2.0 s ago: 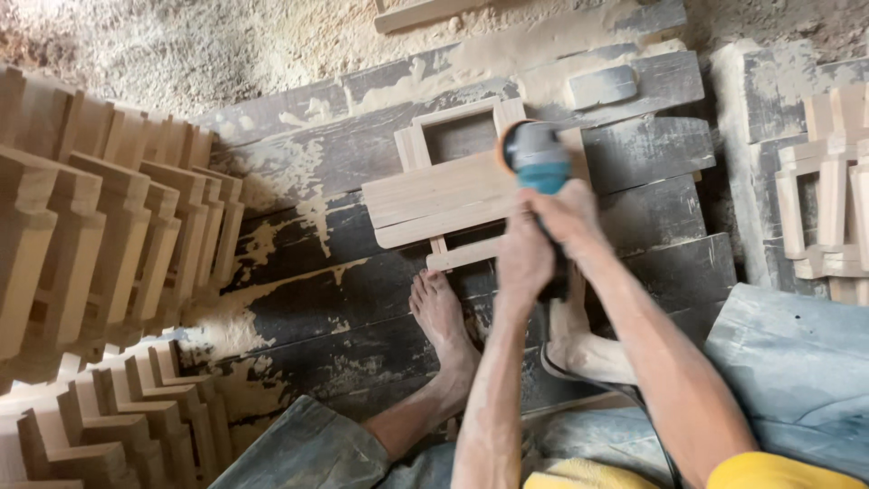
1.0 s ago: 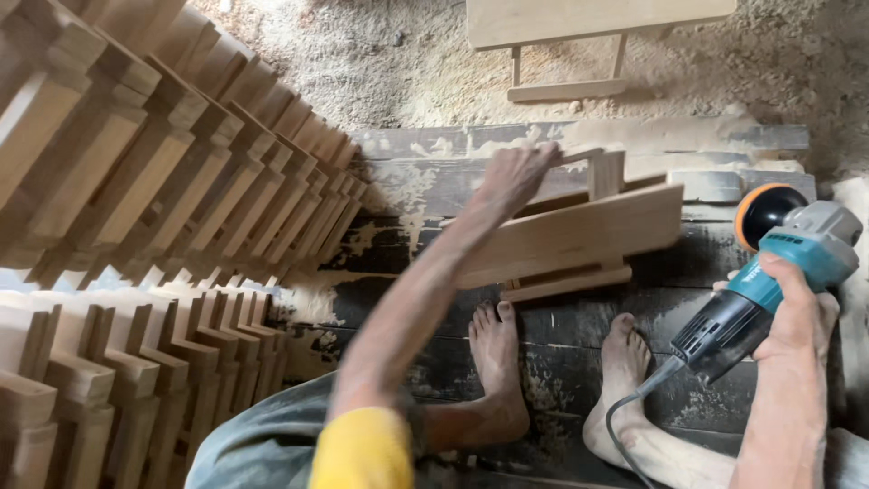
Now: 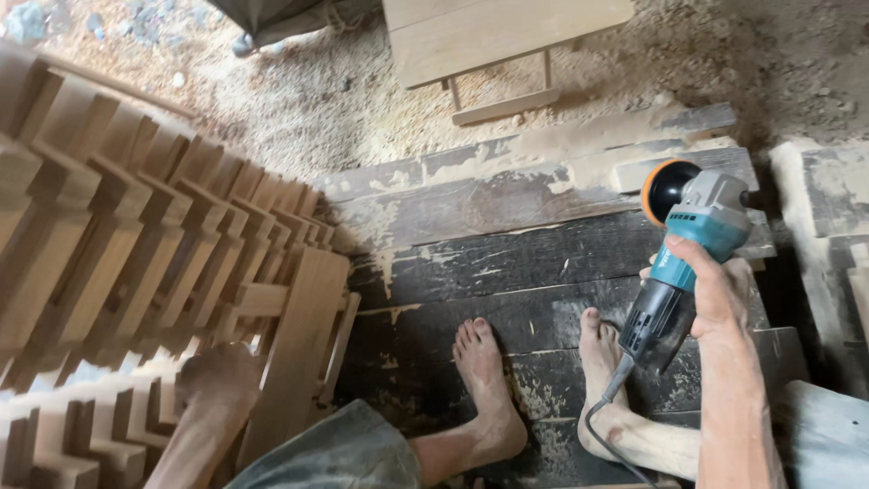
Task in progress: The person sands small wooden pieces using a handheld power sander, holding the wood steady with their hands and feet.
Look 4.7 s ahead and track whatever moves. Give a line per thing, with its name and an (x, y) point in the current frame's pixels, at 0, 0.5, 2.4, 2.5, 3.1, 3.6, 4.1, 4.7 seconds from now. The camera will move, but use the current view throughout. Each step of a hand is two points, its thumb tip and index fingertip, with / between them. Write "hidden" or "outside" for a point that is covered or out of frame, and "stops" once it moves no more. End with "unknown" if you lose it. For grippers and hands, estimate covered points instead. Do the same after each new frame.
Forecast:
teal power sander with orange disc: (686, 255) (701, 245) hidden outside outside outside (846, 385) (670, 258)
small wooden folding stool: (500, 33) (500, 33) (505, 286) (508, 293) (555, 270) (529, 236) (531, 267) (530, 258)
left hand: (233, 373)/(232, 382) (516, 39)/(520, 69) (462, 237)/(450, 244) (449, 239)/(438, 229) (547, 282)/(536, 258) (529, 297)/(537, 299) (562, 313)/(545, 253) (576, 288)/(554, 237)
right hand: (665, 241)/(668, 251) (687, 232)/(679, 244) unknown

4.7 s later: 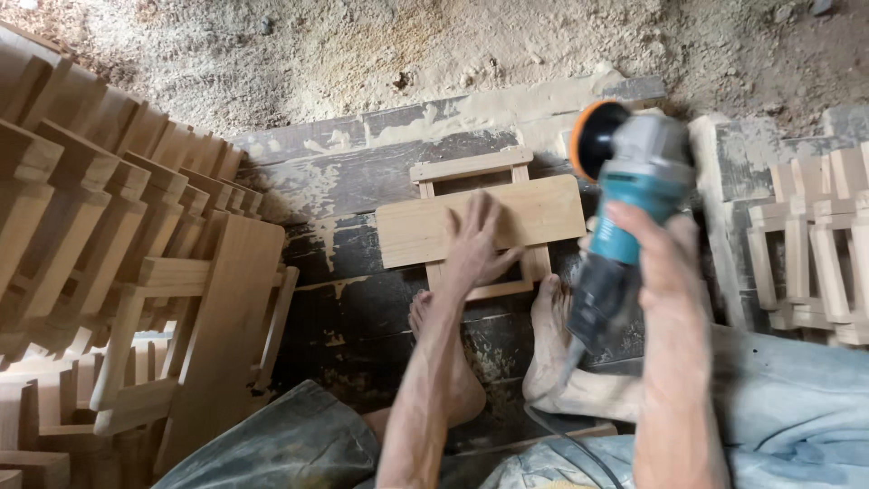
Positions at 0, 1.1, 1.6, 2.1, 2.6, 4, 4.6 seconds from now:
teal power sander with orange disc: (627, 211) (428, 183) (554, 165) (440, 184) (489, 177) (500, 175) (580, 214)
left hand: (526, 249)/(505, 198) (423, 209)/(427, 203) (545, 179)/(538, 179) (444, 218)/(443, 210) (488, 204)/(487, 195) (495, 197)/(491, 194) (568, 226)/(560, 221)
right hand: (607, 209)/(627, 185) (410, 202)/(432, 209) (527, 175)/(550, 191) (416, 203)/(438, 212) (459, 192)/(476, 203) (472, 189)/(492, 201) (549, 219)/(575, 232)

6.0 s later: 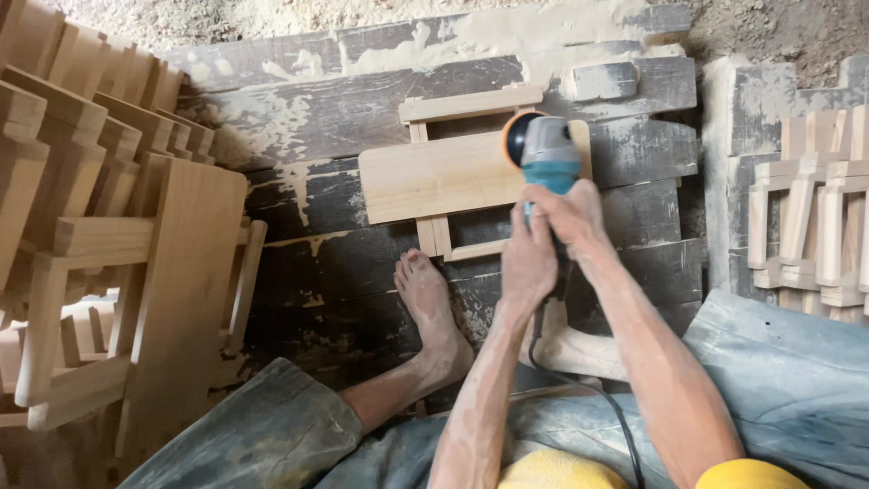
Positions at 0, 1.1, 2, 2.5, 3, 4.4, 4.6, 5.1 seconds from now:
teal power sander with orange disc: (550, 177) (377, 195) (444, 203) (481, 211) (621, 175) (655, 182) (668, 181) (705, 177)
small wooden folding stool: (472, 173) (472, 173) (472, 173) (472, 173) (472, 173) (472, 173) (479, 174) (480, 75)
left hand: (537, 209)/(529, 200) (375, 239)/(388, 225) (440, 258)/(434, 237) (463, 253)/(465, 241) (603, 208)/(588, 209) (601, 159)/(591, 153) (490, 119)/(476, 94) (437, 65)/(388, 33)
right hand: (508, 191)/(531, 210) (348, 219)/(395, 198) (409, 227)/(439, 229) (430, 234)/(469, 231) (588, 186)/(605, 200) (634, 152)/(650, 176) (655, 151)/(670, 176) (702, 159)/(691, 165)

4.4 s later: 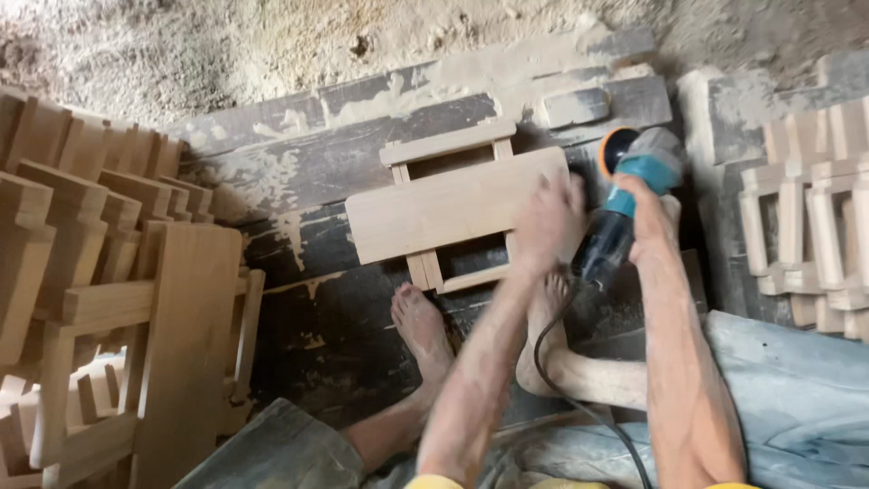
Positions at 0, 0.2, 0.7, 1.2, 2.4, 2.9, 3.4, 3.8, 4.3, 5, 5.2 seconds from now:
teal power sander with orange disc: (629, 197) (638, 195) (668, 190) (642, 208) (415, 282) (444, 266) (588, 222) (531, 224) (382, 258) (594, 193) (532, 200)
small wooden folding stool: (458, 206) (458, 207) (432, 124) (473, 209) (465, 201) stops
left hand: (571, 181)/(562, 176) (462, 155)/(445, 134) (388, 122)/(343, 99) (476, 257)/(491, 277) (411, 316)/(406, 299) (446, 307)/(449, 297) (571, 253)/(568, 253) (518, 274)/(521, 261) (382, 309)/(397, 296) (568, 222)/(569, 235) (505, 241)/(514, 237)
right hand: (601, 171)/(625, 190) (618, 170)/(643, 189) (659, 174)/(654, 180) (625, 198)/(624, 206) (379, 310)/(415, 285) (407, 297)/(442, 275) (554, 241)/(574, 246) (493, 245)/(517, 249) (348, 292)/(392, 262) (571, 209)/(587, 215) (508, 217)/(531, 221)

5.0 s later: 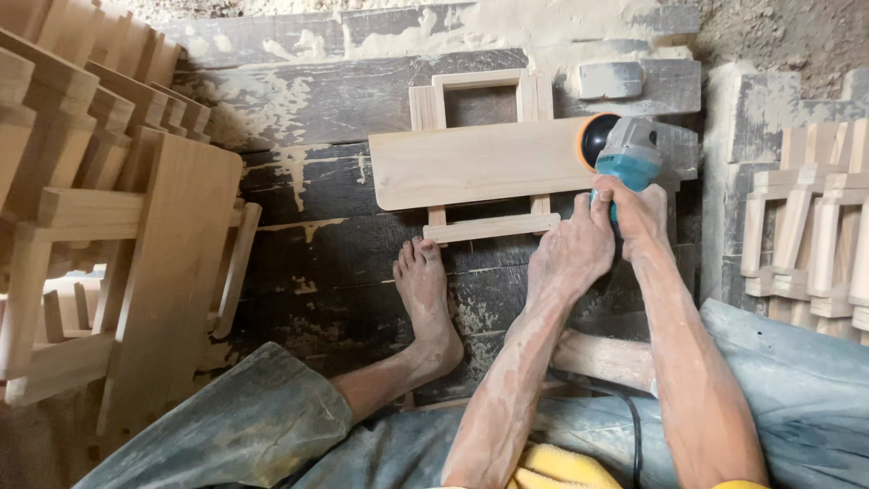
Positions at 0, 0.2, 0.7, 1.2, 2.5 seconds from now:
teal power sander with orange disc: (625, 170) (562, 166) (404, 179) (447, 171) (367, 178)
left hand: (603, 191)/(592, 208) (532, 202)/(535, 201) (381, 223)/(400, 217) (419, 211)/(442, 221) (354, 223)/(375, 211)
right hand: (593, 184)/(606, 193) (531, 181)/(550, 189) (364, 202)/(412, 192) (419, 190)/(458, 190) (336, 202)/(384, 189)

